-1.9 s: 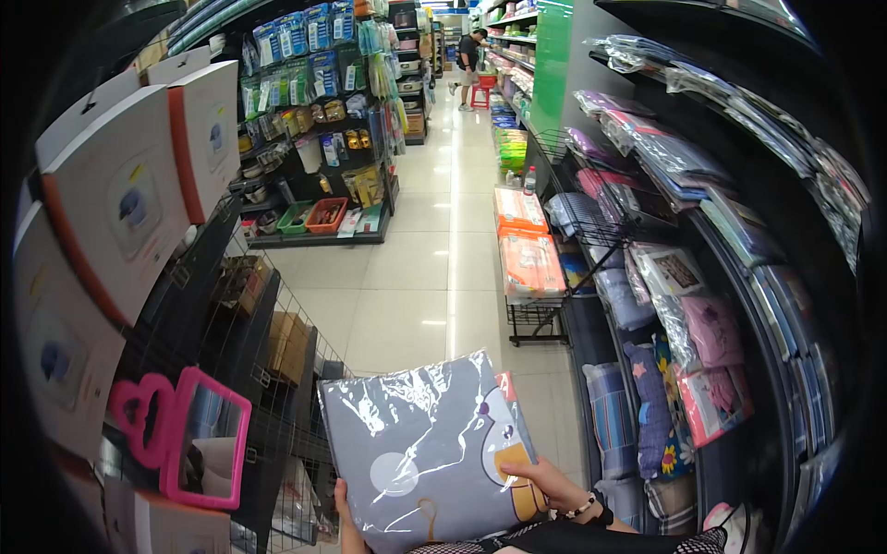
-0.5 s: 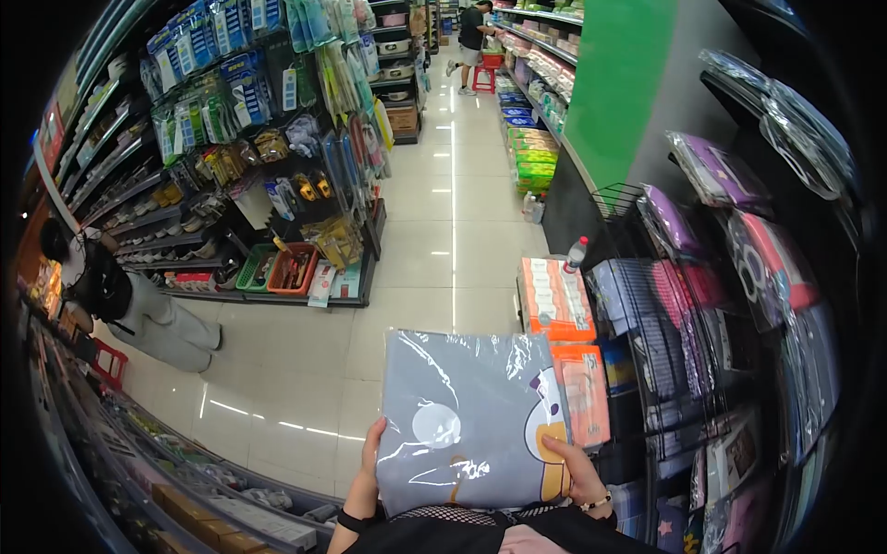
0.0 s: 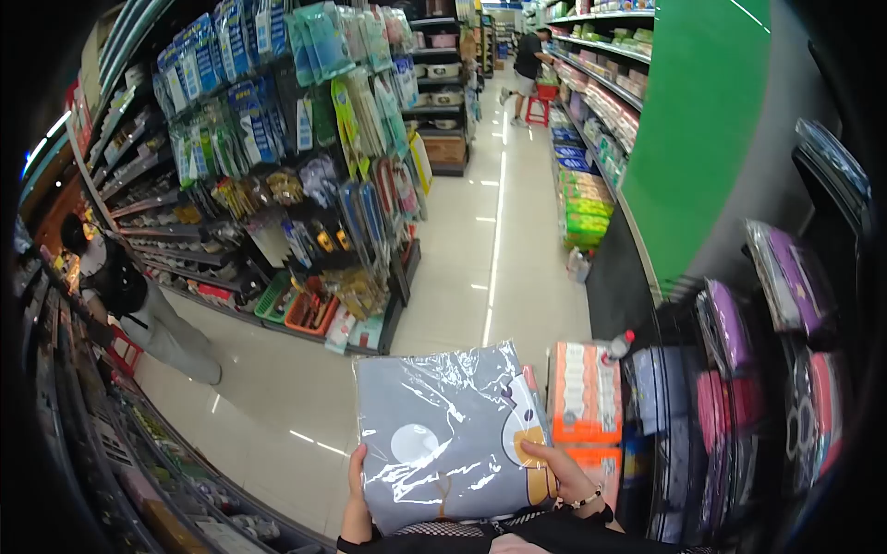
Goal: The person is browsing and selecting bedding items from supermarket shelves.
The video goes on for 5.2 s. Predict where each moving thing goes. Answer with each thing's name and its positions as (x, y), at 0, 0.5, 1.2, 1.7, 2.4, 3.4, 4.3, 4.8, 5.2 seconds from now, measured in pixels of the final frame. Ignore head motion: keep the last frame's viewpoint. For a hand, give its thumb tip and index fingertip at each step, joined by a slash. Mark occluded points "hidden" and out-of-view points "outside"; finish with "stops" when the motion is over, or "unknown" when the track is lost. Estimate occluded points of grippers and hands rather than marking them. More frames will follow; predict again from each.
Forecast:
gray cartoon-print packaged pillowcases: (452, 434) (516, 325) (491, 206) (481, 170) (538, 129) (515, 105) (543, 121) (582, 152) (581, 169)
left hand: (362, 447)/(387, 439) (444, 324)/(460, 332) (440, 207)/(452, 213) (440, 171)/(450, 179) (512, 121)/(519, 128) (494, 106)/(498, 110) unknown
right hand: (525, 448)/(517, 447) (575, 340)/(565, 345) (530, 199)/(526, 208) (510, 159)/(508, 168) (562, 135)/(559, 139) (532, 101)/(530, 105) (538, 110)/(540, 114) (563, 134)/(565, 141) (558, 153)/(561, 159)

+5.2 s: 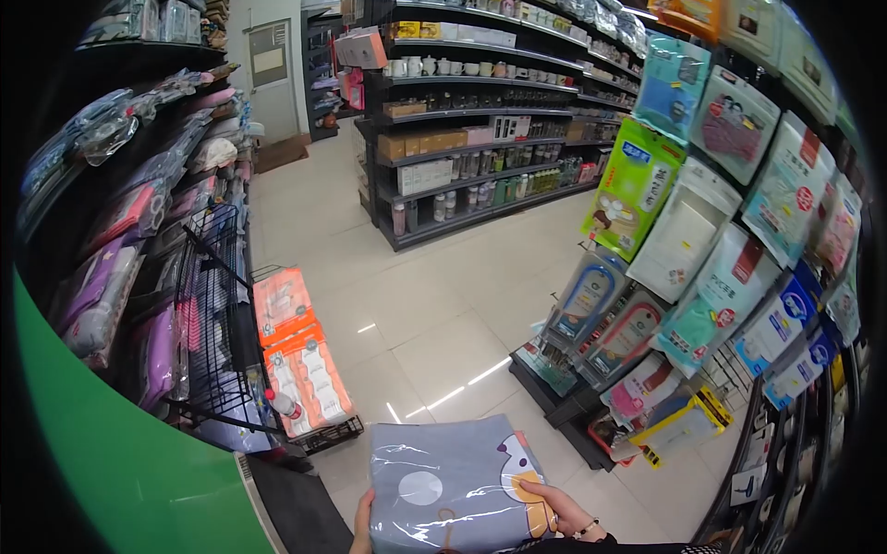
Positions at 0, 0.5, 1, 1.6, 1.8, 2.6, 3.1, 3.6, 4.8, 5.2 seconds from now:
gray cartoon-print packaged pillowcases: (452, 486) (486, 320) (429, 260) (335, 210) (345, 244) (343, 178) (317, 151) (289, 98) (289, 91) (277, 92)
right hand: (523, 479)/(511, 486) (541, 315)/(531, 325) (484, 245)/(475, 259) (359, 195)/(360, 203) (370, 234)/(378, 242) (359, 174)/(368, 184) (327, 141)/(337, 151) (304, 93)/(306, 95) (301, 87)/(299, 89) (288, 86)/(288, 88)

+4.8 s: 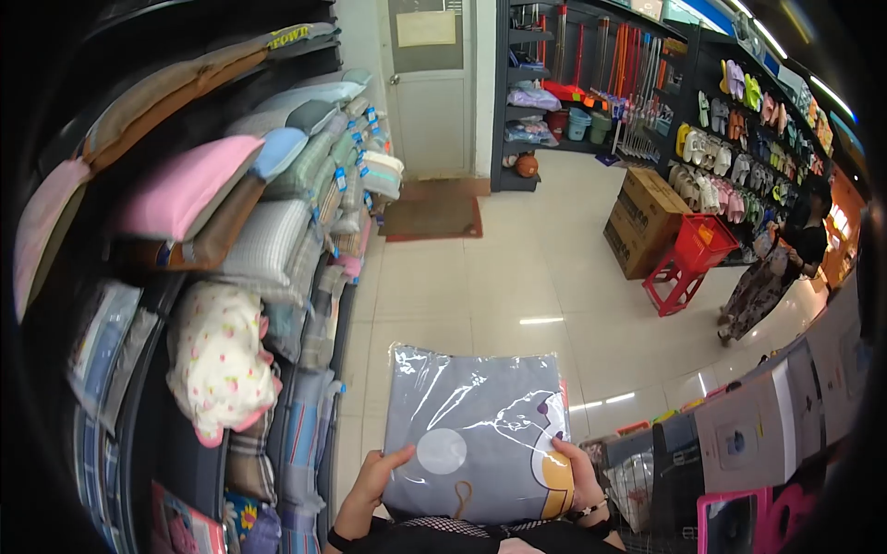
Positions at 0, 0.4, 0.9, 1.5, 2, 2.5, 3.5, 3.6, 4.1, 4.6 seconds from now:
gray cartoon-print packaged pillowcases: (477, 439) (411, 328) (424, 224) (454, 167) (407, 146) (352, 161) (397, 205) (408, 208) (461, 279) (480, 464)
left hand: (409, 449)/(415, 449) (356, 347)/(366, 354) (381, 241)/(386, 247) (427, 162)/(428, 174) (382, 152)/(385, 163) (338, 172)/(342, 185) (429, 190)/(434, 200) (442, 196)/(445, 206) (507, 256)/(504, 267) (540, 425)/(533, 430)
right hand: (554, 437)/(541, 441) (477, 313)/(471, 320) (473, 213)/(469, 219) (496, 171)/(491, 176) (441, 138)/(437, 142) (371, 143)/(373, 146) (365, 199)/(369, 201) (371, 202)/(377, 204) (403, 280)/(414, 282) (403, 470)/(411, 465)

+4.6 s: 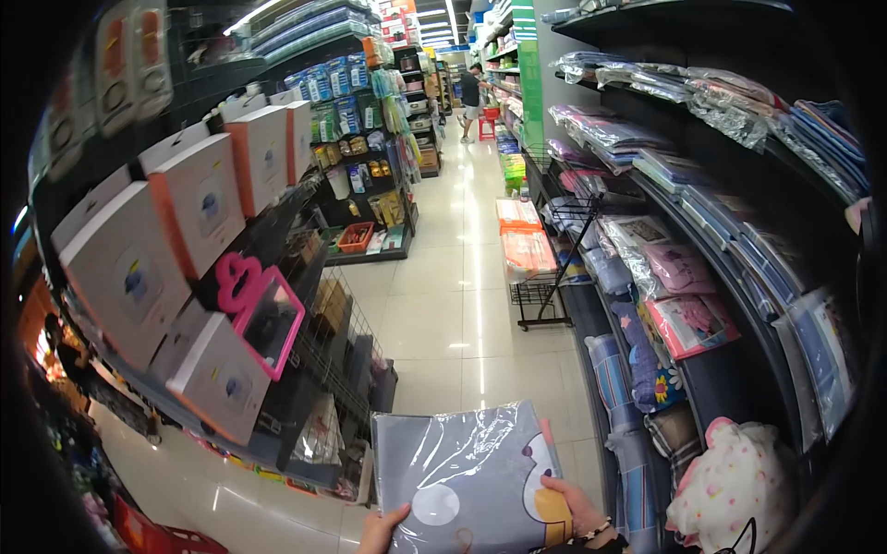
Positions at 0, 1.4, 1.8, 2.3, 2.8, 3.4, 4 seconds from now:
gray cartoon-print packaged pillowcases: (467, 486) (440, 206) (459, 183) (442, 152) (424, 148) (439, 131) (452, 122)
left hand: (403, 509)/(410, 509) (414, 209)/(417, 218) (434, 177)/(437, 187) (425, 154)/(428, 163) (408, 151)/(411, 158) (424, 132)/(426, 138) (441, 121)/(442, 126)
right hand: (541, 478)/(533, 485) (470, 199)/(467, 203) (490, 183)/(486, 187) unknown

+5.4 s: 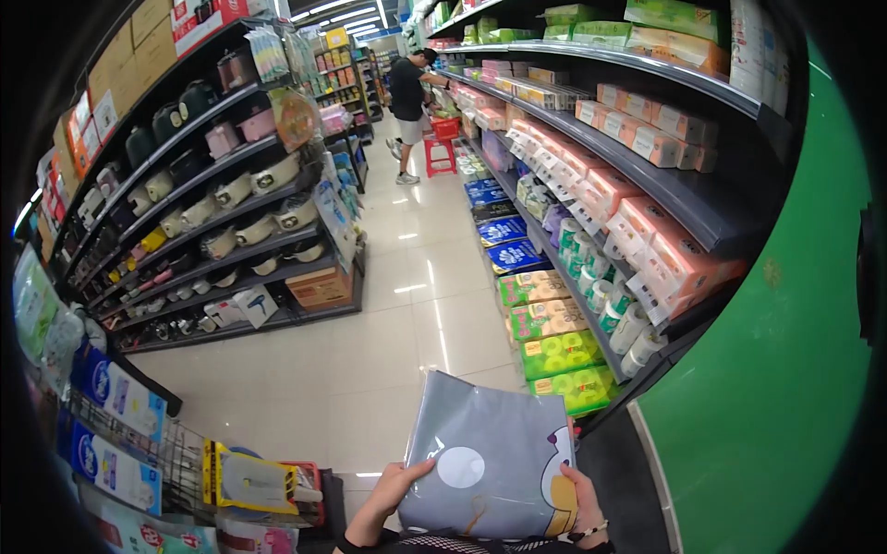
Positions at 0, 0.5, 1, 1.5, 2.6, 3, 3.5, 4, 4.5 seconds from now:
gray cartoon-print packaged pillowcases: (492, 460) (494, 360) (411, 285) (372, 257) (507, 445) (561, 511) outside hidden hidden
left hand: (427, 455)/(431, 465) (446, 348)/(448, 367) (369, 290)/(378, 304) (348, 273)/(360, 287) (567, 444)/(560, 445) (620, 490)/(607, 483) outside unknown
right hand: (559, 466)/(550, 471) (555, 381)/(543, 381) (461, 272)/(455, 279) (402, 232)/(399, 242) (440, 415)/(450, 419) (491, 515)/(497, 510) outside unknown

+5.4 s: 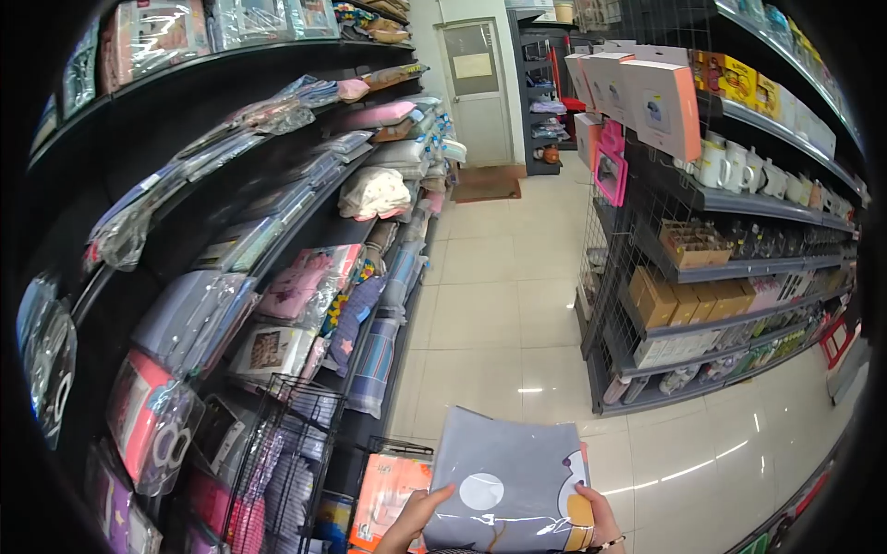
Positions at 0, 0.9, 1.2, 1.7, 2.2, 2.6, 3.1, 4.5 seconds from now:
gray cartoon-print packaged pillowcases: (511, 483) (432, 259) (437, 210) (445, 185) (398, 172) (356, 186) (356, 192) (352, 157)
left hand: (449, 482)/(452, 492) (400, 267)/(407, 281) (411, 216)/(417, 228) (427, 188)/(431, 199) (379, 183)/(384, 192) (335, 194)/(330, 205) (334, 203)/(329, 211) (342, 195)/(349, 198)
right hand: (579, 483)/(572, 487) (481, 261)/(475, 268) (474, 213)/(472, 217) (475, 184)/(471, 190) (415, 168)/(417, 174) (352, 179)/(355, 181) (354, 192)/(352, 192) (326, 155)/(315, 144)

